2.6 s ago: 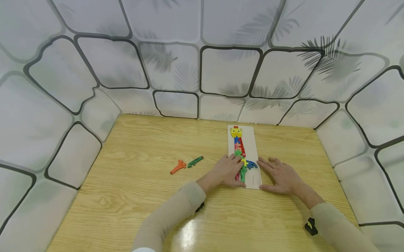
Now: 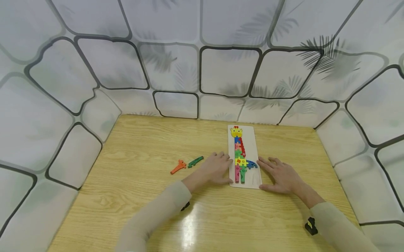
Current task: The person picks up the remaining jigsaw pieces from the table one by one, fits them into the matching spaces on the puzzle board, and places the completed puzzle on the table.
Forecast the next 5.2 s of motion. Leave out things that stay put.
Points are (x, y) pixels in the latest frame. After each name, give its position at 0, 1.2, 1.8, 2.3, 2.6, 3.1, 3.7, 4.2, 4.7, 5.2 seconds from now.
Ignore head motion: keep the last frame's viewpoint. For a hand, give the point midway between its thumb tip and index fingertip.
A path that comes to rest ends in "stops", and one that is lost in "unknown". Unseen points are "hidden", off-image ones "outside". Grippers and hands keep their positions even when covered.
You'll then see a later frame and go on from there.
orange leg puzzle piece: (179, 167) (179, 167) (179, 167) (179, 167) (179, 167) (179, 167) (178, 167) (176, 169) (174, 170) (172, 172)
left hand: (233, 171) (207, 166) (196, 165) (189, 166) (187, 167) (185, 168) (183, 168) (180, 169) (176, 171) (173, 172)

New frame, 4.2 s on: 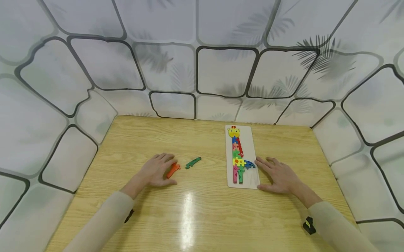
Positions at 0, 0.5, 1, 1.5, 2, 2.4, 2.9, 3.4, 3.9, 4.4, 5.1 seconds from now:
orange leg puzzle piece: (174, 170) (171, 171) (169, 173) (169, 173) (169, 174) (173, 173) (182, 172) (192, 172) (202, 170) (210, 170) (220, 170)
left hand: (177, 170) (173, 172) (170, 173) (170, 174) (169, 175) (173, 174) (182, 173) (192, 173) (203, 172) unknown

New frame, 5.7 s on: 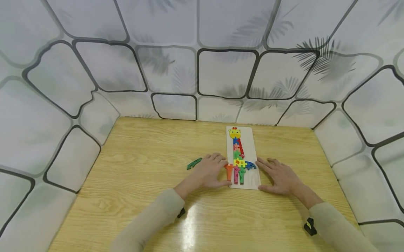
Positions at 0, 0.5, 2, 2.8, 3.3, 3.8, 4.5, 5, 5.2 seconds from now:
orange leg puzzle piece: (229, 171) (236, 173) (245, 174) (248, 173) stops
left hand: (229, 173) (235, 174) (245, 175) (248, 174) stops

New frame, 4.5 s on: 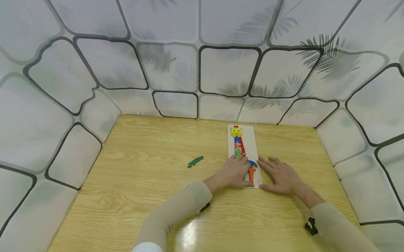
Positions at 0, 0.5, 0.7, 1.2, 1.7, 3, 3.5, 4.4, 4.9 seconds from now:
left hand: (251, 175) (250, 176) (250, 176) (250, 173) (245, 171) (216, 163) (204, 162) (192, 165) (191, 165)

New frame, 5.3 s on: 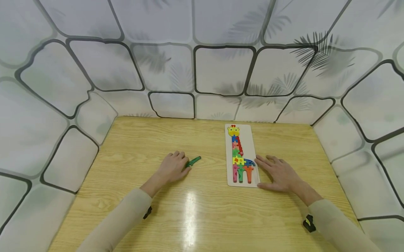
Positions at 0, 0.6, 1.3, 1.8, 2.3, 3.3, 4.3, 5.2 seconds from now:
left hand: (189, 166) (189, 165) (189, 165) (187, 164) (186, 170) (190, 170) (193, 172) (197, 170)

